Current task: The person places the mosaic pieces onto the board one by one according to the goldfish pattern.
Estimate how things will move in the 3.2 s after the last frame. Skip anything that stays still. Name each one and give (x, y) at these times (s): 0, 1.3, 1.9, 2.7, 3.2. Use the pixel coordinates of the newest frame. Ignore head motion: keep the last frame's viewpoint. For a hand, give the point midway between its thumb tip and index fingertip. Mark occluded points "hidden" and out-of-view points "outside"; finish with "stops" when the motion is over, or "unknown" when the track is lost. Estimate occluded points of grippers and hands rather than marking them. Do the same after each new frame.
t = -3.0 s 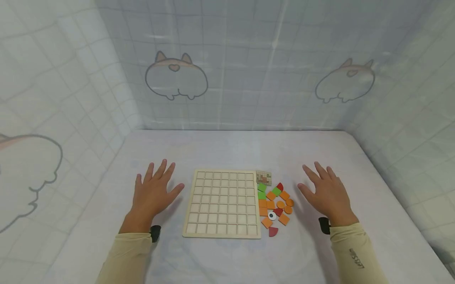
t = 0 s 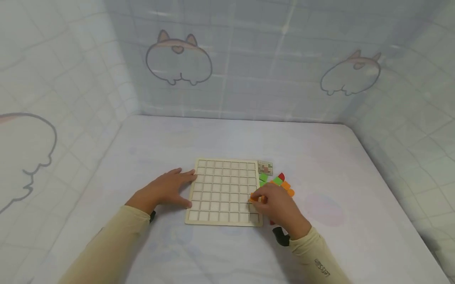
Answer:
orange square tile: (254, 198) (226, 206) stops
orange square tile: hidden hidden (269, 208) (244, 206) (235, 206)
right hand: (245, 205) (254, 200) (261, 213) (239, 211) (228, 212)

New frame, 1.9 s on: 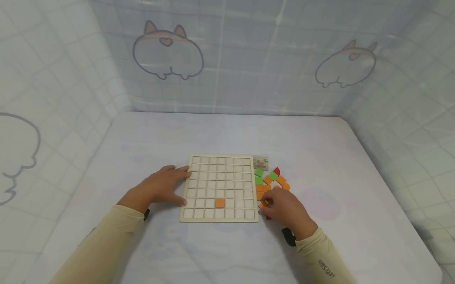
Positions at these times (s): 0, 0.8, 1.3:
orange square tile: (264, 204) (238, 203) (229, 203)
right hand: (255, 210) (233, 208) (222, 209)

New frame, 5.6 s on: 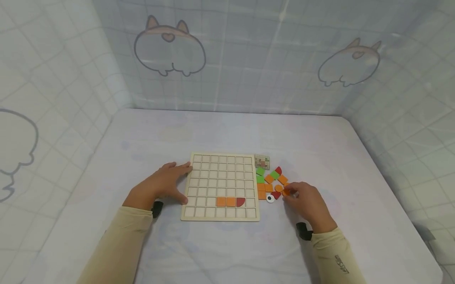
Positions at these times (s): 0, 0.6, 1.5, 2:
orange round tile: (287, 192) (268, 188) (198, 199) (199, 200)
right hand: (278, 197) (256, 193) (190, 204) (198, 203)

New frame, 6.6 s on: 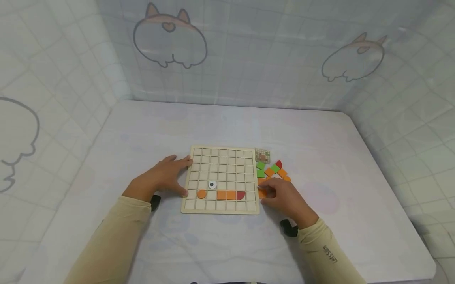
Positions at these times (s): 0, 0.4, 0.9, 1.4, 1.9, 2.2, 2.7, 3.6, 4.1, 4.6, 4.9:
orange square tile: (262, 193) (262, 196) (262, 199) (238, 188) (231, 186) stops
orange square tile: (260, 181) (260, 181) (260, 181) (260, 181) (260, 181) (260, 181) (260, 181) (262, 187) (248, 182) (222, 185) (221, 186)
right hand: (254, 196) (254, 198) (255, 202) (232, 191) (222, 189) (221, 188) (250, 185) (255, 188) (239, 185) (212, 189) (211, 189)

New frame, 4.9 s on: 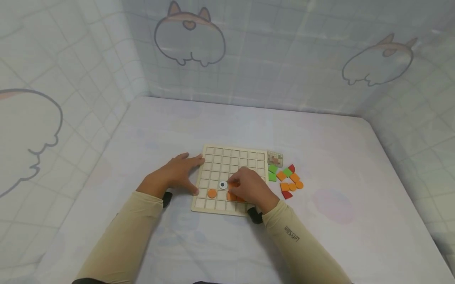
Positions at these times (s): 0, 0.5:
right hand: (222, 188) (235, 184)

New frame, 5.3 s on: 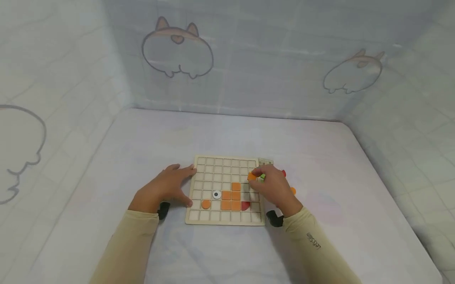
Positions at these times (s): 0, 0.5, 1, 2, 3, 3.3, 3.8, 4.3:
orange square tile: (252, 177) (225, 185) (226, 186) (227, 186) (227, 186) (227, 186) (227, 186) hidden
orange square tile: (272, 181) (272, 181) (272, 181) (272, 181) (272, 178) (271, 177) (262, 176) (220, 184)
right hand: (246, 180) (218, 188) (219, 188) (272, 185) (268, 181) (267, 182) (254, 179) (214, 187)

